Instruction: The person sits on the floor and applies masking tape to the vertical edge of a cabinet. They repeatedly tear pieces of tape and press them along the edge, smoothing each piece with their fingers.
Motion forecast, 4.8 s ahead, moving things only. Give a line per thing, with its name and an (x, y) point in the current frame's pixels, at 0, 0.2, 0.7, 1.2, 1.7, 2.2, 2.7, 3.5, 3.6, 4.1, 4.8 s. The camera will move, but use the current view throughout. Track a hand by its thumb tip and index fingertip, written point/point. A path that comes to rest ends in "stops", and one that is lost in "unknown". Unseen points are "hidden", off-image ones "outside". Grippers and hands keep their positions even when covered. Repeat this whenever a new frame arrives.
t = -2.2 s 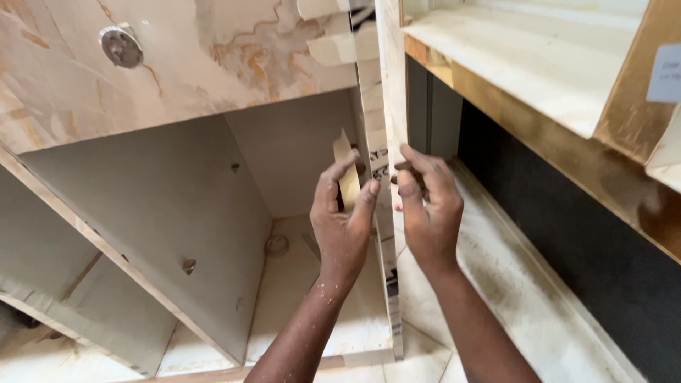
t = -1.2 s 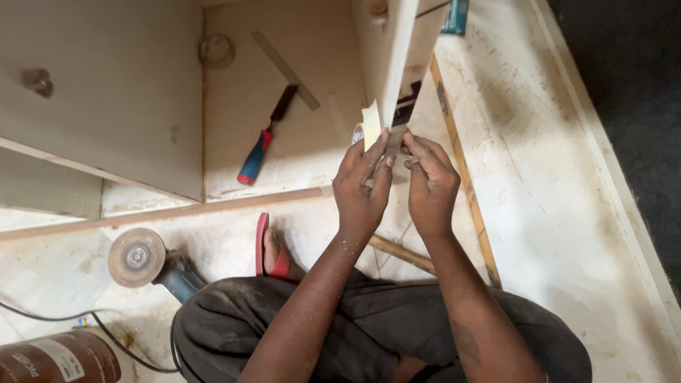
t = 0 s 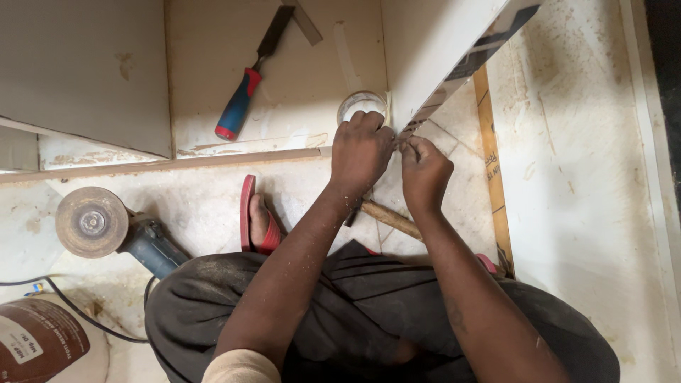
roll of masking tape: (363, 112) (366, 111) (352, 114) (349, 111) (346, 107) (361, 66) (359, 69) (340, 111) (331, 120) (328, 145) (307, 162)
left hand: (392, 143)/(384, 145) (393, 143)/(386, 144) (382, 145)/(376, 142) (381, 147)/(374, 136) (378, 139)/(370, 132) (390, 112)/(374, 104) (389, 110)/(374, 108) (442, 120)/(401, 75) (409, 128)/(379, 111) (386, 150)/(367, 126) (348, 156)/(324, 94)
right hand: (407, 145)/(407, 139) (406, 146)/(405, 138) (410, 153)/(406, 138) (384, 157)/(382, 146) (380, 153)/(376, 145) (404, 134)/(404, 129) (379, 136)/(384, 128) (348, 119)/(355, 76) (332, 130)/(338, 90) (329, 110)/(339, 81) (511, 104)/(480, 124)

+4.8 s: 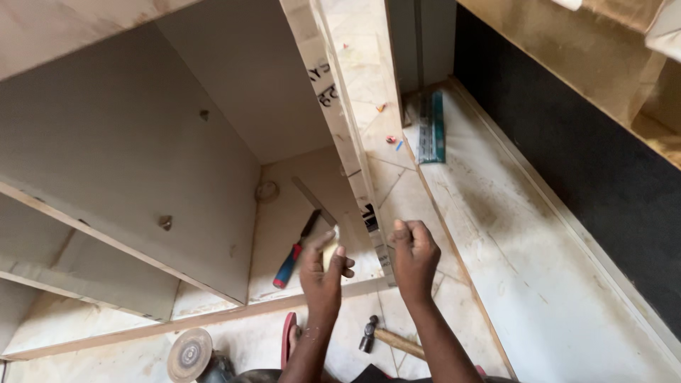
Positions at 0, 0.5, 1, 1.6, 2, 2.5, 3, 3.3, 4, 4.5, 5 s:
roll of masking tape: (329, 254) (371, 266) (333, 249) (327, 258) (283, 269) (251, 257) (340, 291) (347, 305) (335, 259) (275, 165) (284, 150)
left hand: (343, 249)/(334, 230) (390, 295)/(366, 241) (342, 256)/(319, 222) (333, 262)/(314, 236) (301, 269)/(296, 254) (261, 272)/(258, 240) (355, 303)/(320, 267) (357, 327)/(326, 272) (363, 282)/(351, 230) (317, 175)/(317, 163) (315, 155)/(310, 141)
right hand: (399, 223)/(399, 234) (384, 256)/(385, 247) (423, 148)/(381, 104) (393, 243)/(387, 250) (466, 225)/(454, 233) (367, 303)/(355, 295) (425, 346)/(423, 370) (436, 335)/(440, 320) (384, 264)/(388, 263) (407, 129)/(432, 104) (349, 110)/(377, 90)

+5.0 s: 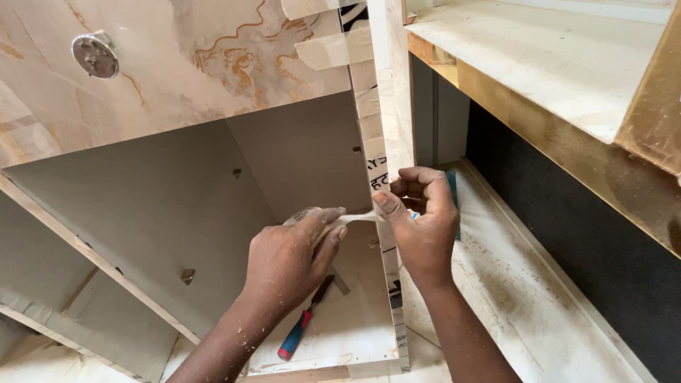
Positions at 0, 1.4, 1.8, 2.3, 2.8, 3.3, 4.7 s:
roll of masking tape: (311, 223) (329, 194) hidden hidden hidden hidden hidden
left hand: (340, 232)/(336, 216) (374, 192)/(362, 184) (368, 191)/(359, 188) (371, 181)/(362, 176) (374, 177)/(369, 169) (373, 179)/(367, 168) (394, 164)/(389, 159)
right hand: (376, 194)/(402, 177) (421, 169)/(415, 178) (421, 169)/(413, 179) (404, 161)/(401, 168) (405, 163)/(419, 144) (411, 187)/(407, 179) (402, 164)/(435, 169)

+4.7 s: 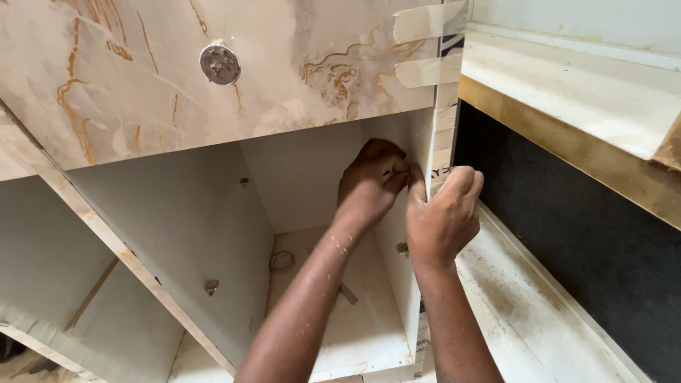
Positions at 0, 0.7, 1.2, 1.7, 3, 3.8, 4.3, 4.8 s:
roll of masking tape: hidden (394, 246) (404, 286) outside outside (428, 382) outside (402, 372)
left hand: (408, 173)/(403, 169) (408, 250)/(393, 247) (420, 255)/(413, 255) (414, 382)/(408, 360) outside/(420, 360) outside/(412, 350) outside/(417, 351) (423, 371)/(418, 364)
right hand: (416, 173)/(450, 178) (459, 217)/(449, 172) (442, 209)/(432, 192) (458, 365)/(452, 362) (447, 371)/(438, 351) (444, 367)/(441, 362) (434, 382)/(430, 373) (442, 354)/(441, 352)

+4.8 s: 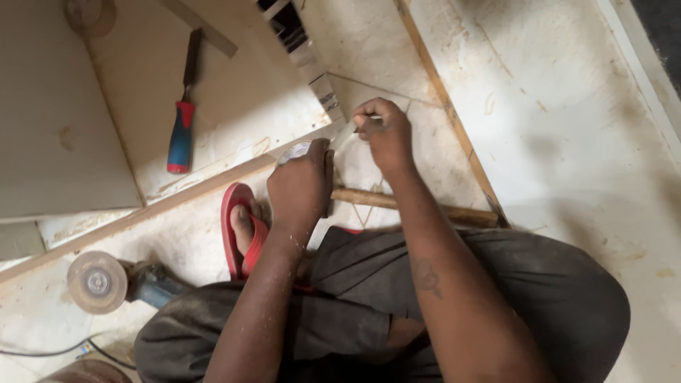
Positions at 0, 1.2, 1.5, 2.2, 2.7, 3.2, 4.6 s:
roll of masking tape: (301, 162) (313, 155) (306, 157) (281, 137) (272, 129) (275, 111) (288, 88)
left hand: (330, 153)/(323, 145) (343, 148)/(334, 140) (337, 148)/(328, 140) (308, 138)/(310, 139) (307, 128)/(307, 129) (317, 113)/(315, 113) (326, 102)/(320, 97)
right hand: (359, 118)/(357, 116) (342, 92)/(355, 78) (361, 116)/(349, 96) (358, 118)/(358, 111) (350, 124)/(358, 115) (349, 125)/(358, 119) (348, 100)/(384, 92)

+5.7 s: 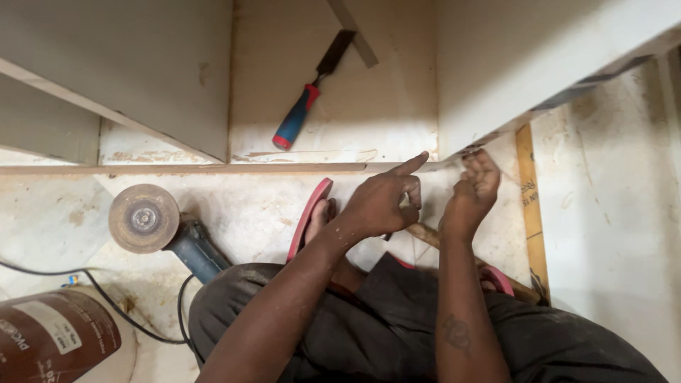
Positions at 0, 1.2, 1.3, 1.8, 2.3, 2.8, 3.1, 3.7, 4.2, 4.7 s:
roll of masking tape: (403, 199) (402, 204) (402, 202) (394, 183) stops
left hand: (407, 217)/(401, 214) (412, 212)/(416, 196) (412, 207)/(413, 188) (402, 183)/(398, 161) (406, 189)/(402, 166) (404, 190)/(401, 166) (401, 189)/(396, 164) (405, 194)/(399, 168) (402, 197)/(397, 171) (403, 192)/(395, 165)
right hand: (457, 183)/(475, 152) (444, 168)/(444, 162) (452, 177)/(451, 170) (418, 200)/(417, 183) (416, 194)/(420, 175) (423, 192)/(427, 175) (421, 190)/(422, 175) (422, 183)/(420, 172) (420, 185)/(422, 176) (422, 198)/(434, 177)

